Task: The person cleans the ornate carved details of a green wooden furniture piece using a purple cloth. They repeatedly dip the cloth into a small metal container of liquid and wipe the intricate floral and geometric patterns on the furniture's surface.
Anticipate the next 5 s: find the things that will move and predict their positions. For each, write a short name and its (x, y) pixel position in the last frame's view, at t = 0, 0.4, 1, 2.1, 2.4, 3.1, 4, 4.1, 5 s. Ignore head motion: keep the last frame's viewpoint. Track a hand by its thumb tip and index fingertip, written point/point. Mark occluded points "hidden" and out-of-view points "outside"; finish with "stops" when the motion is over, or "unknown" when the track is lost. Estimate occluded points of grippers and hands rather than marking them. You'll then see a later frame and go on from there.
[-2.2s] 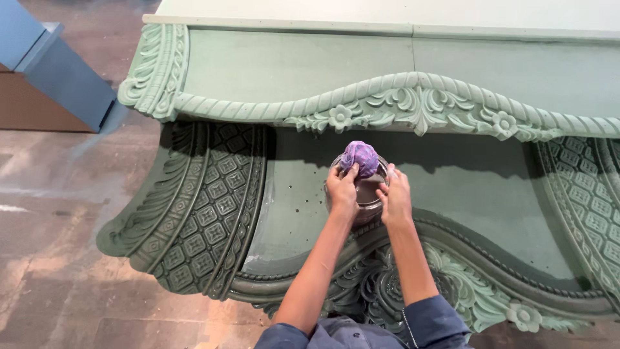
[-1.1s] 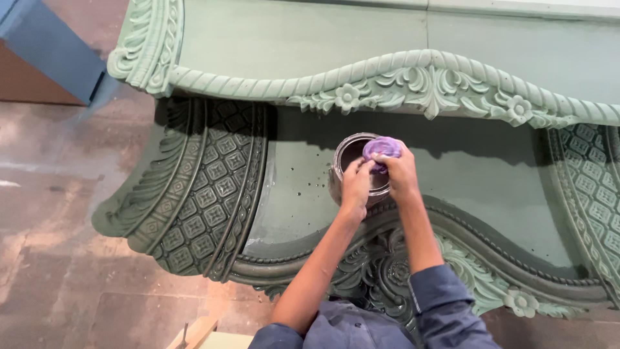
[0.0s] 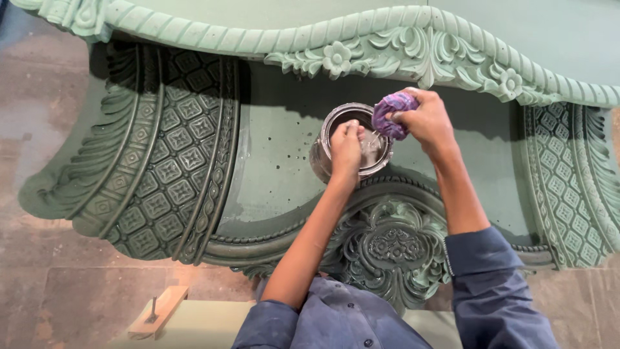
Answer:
purple cloth: (391, 114) (373, 132) (378, 109) (419, 220) (470, 248) (458, 230) (430, 203) (436, 206) (372, 202)
left hand: (353, 122)/(361, 127) (350, 130)/(359, 131) (335, 117)/(341, 123) (384, 165)/(390, 162) (388, 191)/(392, 189) (390, 207)/(392, 203) (379, 203)/(381, 199) (378, 204)/(379, 200) (367, 208)/(364, 198)
right hand: (386, 118)/(386, 103) (371, 125)/(374, 115) (382, 113)/(370, 96) (424, 218)/(427, 207) (470, 257)/(471, 243) (453, 236)/(455, 223) (430, 214)/(428, 194) (430, 216)/(428, 195) (373, 221)/(373, 202)

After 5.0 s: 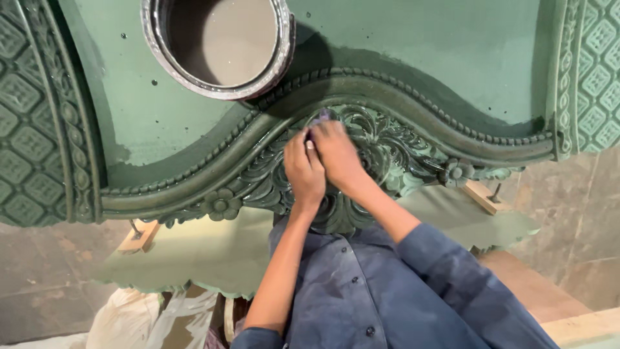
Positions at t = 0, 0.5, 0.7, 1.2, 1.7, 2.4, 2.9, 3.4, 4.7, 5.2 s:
purple cloth: (319, 124) (304, 132) (342, 124) (343, 137) (364, 127) (358, 96) (331, 101) (326, 102) (299, 145) (342, 168)
left hand: (307, 140)/(304, 126) (291, 140)/(286, 127) (288, 140)/(284, 127) (289, 141)/(286, 127) (290, 143)/(287, 129) (290, 142)/(285, 127) (289, 140)/(284, 125) (289, 139)/(284, 125) (274, 150)/(268, 136) (277, 155)/(271, 142)
right hand: (322, 149)/(320, 125) (321, 148)/(315, 126) (346, 145)/(340, 120) (340, 159)/(337, 124) (359, 144)/(364, 110) (349, 111)/(345, 86) (339, 110)/(334, 88) (333, 124)/(320, 98) (324, 163)/(308, 145) (357, 186)/(341, 165)

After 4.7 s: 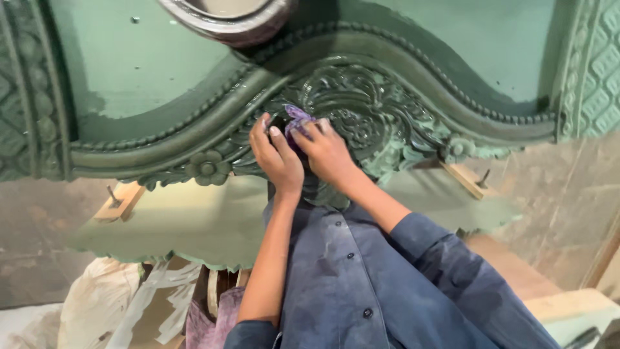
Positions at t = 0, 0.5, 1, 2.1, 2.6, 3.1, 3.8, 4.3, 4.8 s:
purple cloth: (297, 126) (341, 151) (308, 143) (353, 150) (342, 151) (322, 153) (353, 168) (407, 166) (415, 178)
left hand: (273, 128)/(266, 114) (275, 134)/(269, 120) (277, 138)/(271, 124) (283, 143)/(276, 128) (284, 142)/(277, 129) (282, 144)/(275, 131) (312, 144)/(308, 130) (328, 151)/(329, 138) (333, 155)/(335, 143)
right hand: (322, 145)/(307, 126) (356, 169)/(340, 148) (325, 175)/(312, 158) (356, 167)/(351, 144) (343, 180)/(329, 158) (328, 161)/(331, 146) (349, 172)/(357, 162) (394, 181)/(409, 165) (404, 183)/(422, 170)

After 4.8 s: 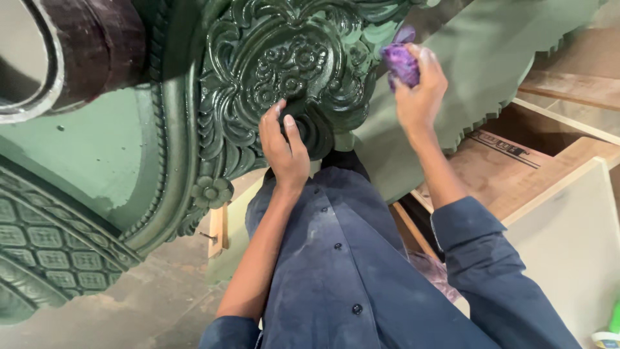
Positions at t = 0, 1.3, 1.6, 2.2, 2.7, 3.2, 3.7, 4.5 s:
purple cloth: (400, 63) (394, 69) (354, 81) (349, 70) (350, 79) (356, 87) (348, 56) (303, 25)
left hand: (286, 119)/(281, 104) (378, 85)/(372, 81) (322, 81)/(320, 74) (303, 85)/(302, 77) (299, 81)/(297, 72) (309, 77)/(307, 68) (307, 72)/(305, 63) (266, 83)/(263, 72)
right hand: (392, 77)/(400, 49) (390, 65)/(398, 40) (358, 93)/(352, 63) (345, 93)/(350, 64) (345, 78)/(352, 65) (346, 86)/(346, 79) (338, 62)/(348, 60) (307, 47)/(303, 16)

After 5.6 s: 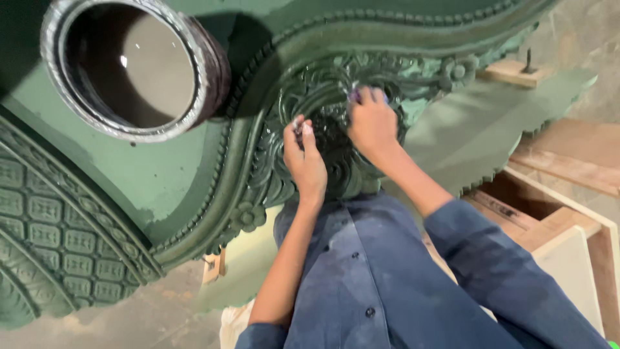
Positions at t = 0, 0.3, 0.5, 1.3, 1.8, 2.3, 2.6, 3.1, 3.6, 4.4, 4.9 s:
purple cloth: (360, 96) (348, 81) (350, 87) (332, 86) (358, 76) (372, 51) (370, 63) (372, 59) (322, 110) (328, 104) (350, 110)
left hand: (306, 130)/(304, 121) (304, 131)/(302, 123) (300, 132)/(298, 123) (292, 142)/(289, 133) (286, 149)/(282, 140) (287, 148)/(283, 139) (289, 149)/(285, 139) (288, 150)/(284, 140) (286, 152)/(283, 141) (282, 152)/(280, 141) (306, 137)/(304, 129)
right hand: (358, 121)/(357, 99) (338, 111)/(336, 88) (355, 119)/(344, 90) (335, 115)/(328, 85) (364, 87)/(357, 66) (369, 68)/(377, 50) (367, 76)/(379, 64) (369, 78)/(375, 63) (326, 129)/(317, 111) (341, 118)/(333, 101) (351, 124)/(348, 107)

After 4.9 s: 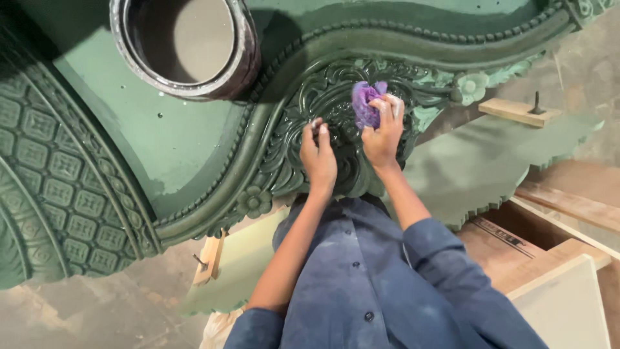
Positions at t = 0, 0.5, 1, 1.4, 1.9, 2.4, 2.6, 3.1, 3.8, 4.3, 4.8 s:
purple cloth: (367, 103) (333, 114) (332, 109) (342, 109) (358, 82) (344, 52) (350, 35) outside outside outside hidden
left hand: (322, 124)/(321, 117) (314, 126)/(311, 119) (306, 136)/(300, 129) (338, 120)/(326, 104) (335, 75)/(331, 59) (344, 44)/(324, 34) (313, 37)/(299, 30) outside outside outside unknown
right hand: (366, 117)/(365, 99) (338, 130)/(331, 116) (343, 121)/(340, 104) (364, 88)/(352, 85) (386, 60)/(371, 55) (378, 78)/(384, 45) (389, 41)/(400, 43) outside unknown

